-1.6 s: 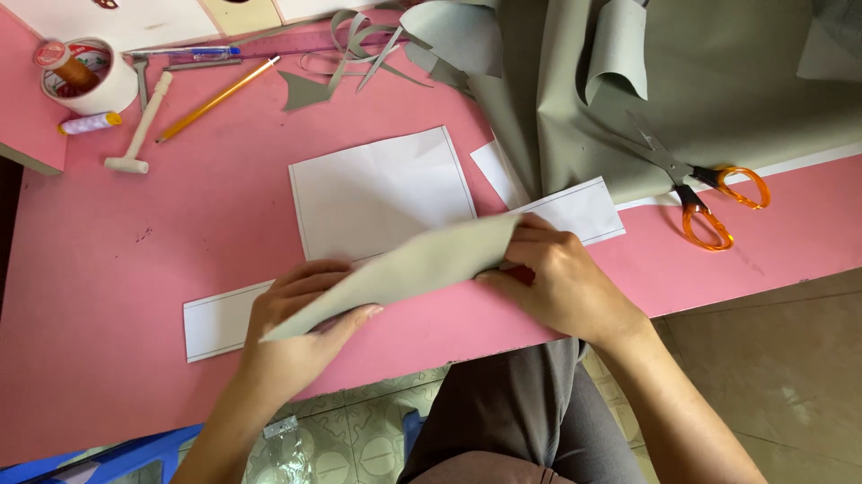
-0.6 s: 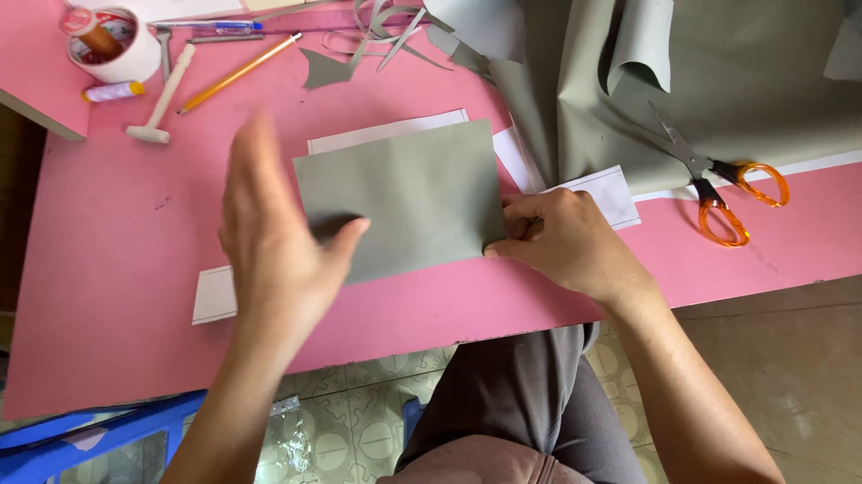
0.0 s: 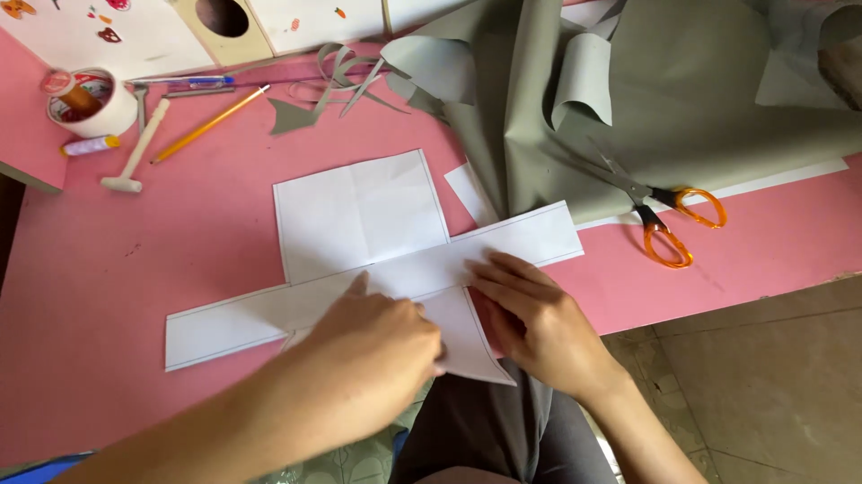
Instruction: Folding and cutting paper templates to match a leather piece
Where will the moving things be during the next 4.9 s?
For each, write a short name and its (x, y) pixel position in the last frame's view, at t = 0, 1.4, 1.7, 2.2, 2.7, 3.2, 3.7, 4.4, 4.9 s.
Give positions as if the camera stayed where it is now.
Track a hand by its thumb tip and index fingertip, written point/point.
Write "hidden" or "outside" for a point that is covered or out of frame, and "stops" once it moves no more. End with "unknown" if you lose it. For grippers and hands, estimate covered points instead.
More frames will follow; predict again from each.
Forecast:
cross-shaped grey-green leather piece with white paper template: (384, 282) (380, 263) (370, 265) (361, 266) (361, 260) (359, 254) stops
left hand: (433, 364)/(399, 371) (398, 223)/(371, 195) (396, 224)/(379, 188) (393, 225)/(375, 194) (393, 217)/(374, 185) (331, 233)/(268, 204) (333, 233)/(272, 204) (333, 233)/(274, 208) (332, 231)/(278, 214)
right hand: (488, 309)/(470, 273) (403, 351)/(442, 277) (344, 404)/(388, 296) (295, 408)/(353, 304) (286, 403)/(334, 301) (275, 405)/(300, 304) (282, 402)/(295, 303) (306, 387)/(341, 278) (368, 340)/(419, 245)

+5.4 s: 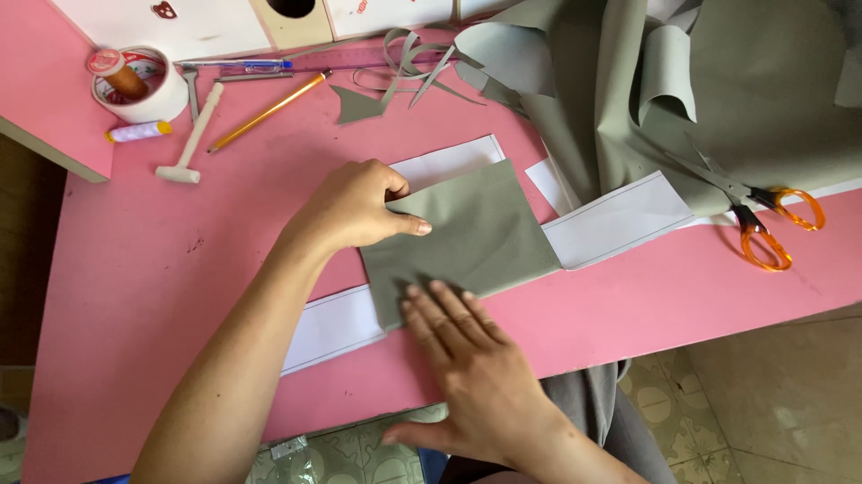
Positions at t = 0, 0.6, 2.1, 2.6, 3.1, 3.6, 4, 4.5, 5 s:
cross-shaped grey-green leather piece with white paper template: (461, 255) (487, 330) (499, 349) (494, 341) (518, 345) (531, 366) (518, 364) (506, 361) (496, 364)
left hand: (425, 232)/(371, 194) (454, 386)/(475, 319) (403, 358)/(421, 340) (435, 452)/(428, 352) (435, 381)/(458, 322) (436, 389)/(460, 330) (441, 385)/(460, 329) (416, 413)/(422, 315) (298, 428)/(282, 369)
right hand: (382, 445)/(406, 303) (573, 342)/(595, 271) (609, 356)/(586, 259) (547, 369)/(563, 287) (665, 365)/(669, 266) (703, 421)/(742, 263) (615, 439)/(674, 249) (574, 400)/(604, 291) (570, 412)/(591, 291)

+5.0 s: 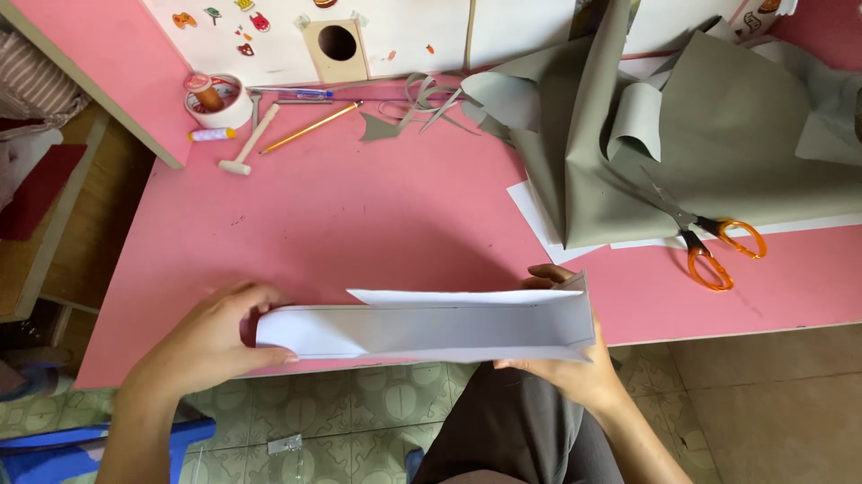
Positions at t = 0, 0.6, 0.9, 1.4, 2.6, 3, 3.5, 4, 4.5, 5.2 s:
cross-shaped grey-green leather piece with white paper template: (451, 329) (459, 333) (470, 327) (463, 278) (464, 290) (470, 302) (466, 303) (460, 340) (466, 339) (444, 291)
left hand: (290, 362)/(286, 317) (392, 407)/(373, 280) (406, 382)/(344, 265) (366, 314)/(370, 259) (419, 300)/(355, 262) (252, 309)/(275, 291) (291, 285)/(346, 251) (423, 381)/(427, 334) (418, 343)/(368, 268) (558, 404)/(522, 332)
right hand: (500, 367)/(532, 277) (519, 345)/(542, 267) (503, 358)/(541, 265) (506, 312)/(523, 255) (548, 294)/(547, 243) (653, 247)/(649, 224) (544, 344)/(552, 302) (544, 350)/(536, 333) (548, 350)/(537, 339) (521, 308)/(537, 302)

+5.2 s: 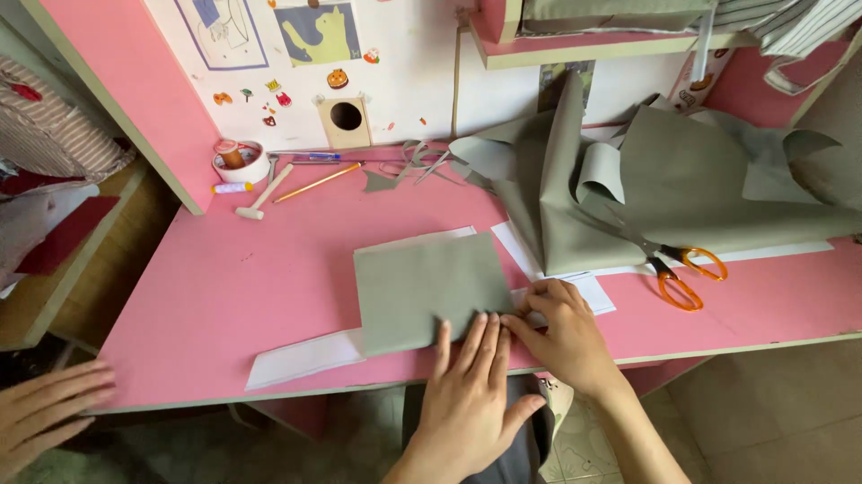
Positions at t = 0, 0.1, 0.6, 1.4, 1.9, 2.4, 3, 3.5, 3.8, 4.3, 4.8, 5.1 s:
cross-shaped grey-green leather piece with white paper template: (434, 302) (434, 309) (438, 304) (433, 345) (448, 349) (448, 361) (449, 363) (448, 369) (446, 369) (450, 349) (445, 335) (449, 336)
left hand: (540, 398)/(504, 333) (542, 395)/(503, 329) (449, 412)/(397, 351) (416, 290)/(388, 267) (400, 345)/(416, 300) (371, 334)/(435, 314) (355, 361)/(418, 316) (365, 378)/(406, 323) (391, 382)/(435, 319) (394, 347)/(416, 324) (407, 311)/(409, 289) (407, 311)/(410, 287)
right hand: (505, 321)/(520, 318) (507, 320)/(519, 322) (510, 324)/(521, 320) (504, 342)/(516, 286) (513, 352)/(495, 265) (492, 390)/(456, 315) (536, 383)/(504, 311) (529, 383)/(512, 309) (493, 404)/(463, 317) (527, 385)/(526, 294) (598, 374)/(591, 295) (615, 357)/(599, 304)

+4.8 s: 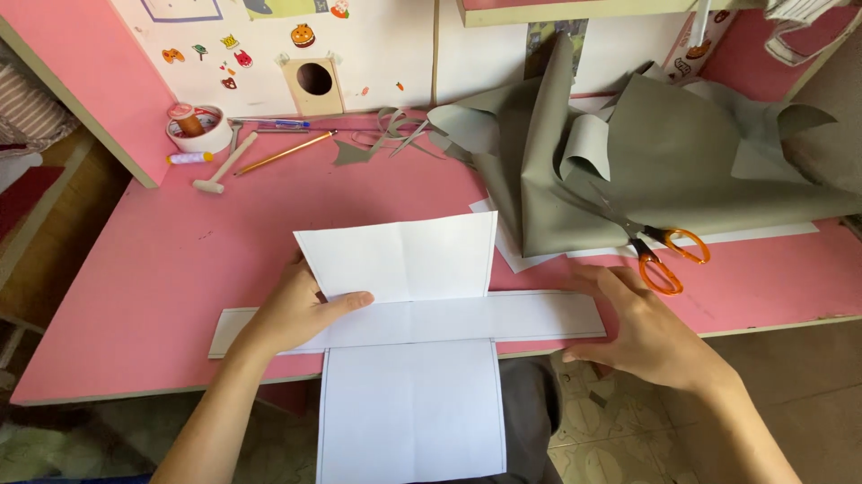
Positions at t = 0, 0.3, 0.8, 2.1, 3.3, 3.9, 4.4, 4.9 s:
cross-shaped grey-green leather piece with white paper template: (409, 320) (414, 321) (392, 292) (403, 275) (411, 286) stops
left hand: (369, 295)/(373, 271) (368, 295)/(373, 268) (338, 268)/(312, 298) (523, 406)/(504, 408) (522, 428)/(521, 435) (486, 398)/(490, 407) (475, 376)/(476, 389) (521, 427)/(526, 420)
right hand: (568, 360)/(565, 277) (586, 342)/(572, 288) (542, 272)/(597, 221) (537, 397)/(507, 416) (527, 421)/(510, 421) (533, 413)/(517, 413) (535, 412)/(518, 412) (529, 395)/(508, 392)

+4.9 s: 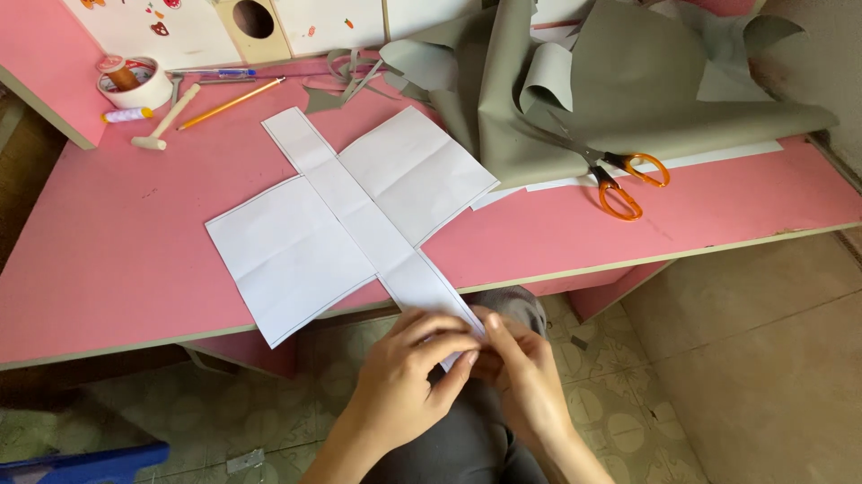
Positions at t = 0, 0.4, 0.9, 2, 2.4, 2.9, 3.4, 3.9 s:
cross-shaped grey-green leather piece with white paper template: (356, 218) (353, 217) (346, 220) (337, 215) (338, 219) (344, 217) stops
orange-handled scissors: (597, 159) (597, 159) (597, 159) (518, 307) (522, 340) (517, 420) (513, 431) (517, 432)
left hand: (469, 346)/(476, 340) (422, 295)/(437, 309) (438, 315)/(440, 300) (440, 329)/(441, 302) (399, 326)/(451, 320) (419, 328)/(437, 334) stops
right hand: (486, 322)/(466, 322) (452, 344)/(430, 335) (590, 250)/(584, 240) (508, 347)/(508, 303) (497, 369)/(503, 345) (519, 456)/(499, 420) (533, 473)/(496, 450) (539, 476)/(501, 452)

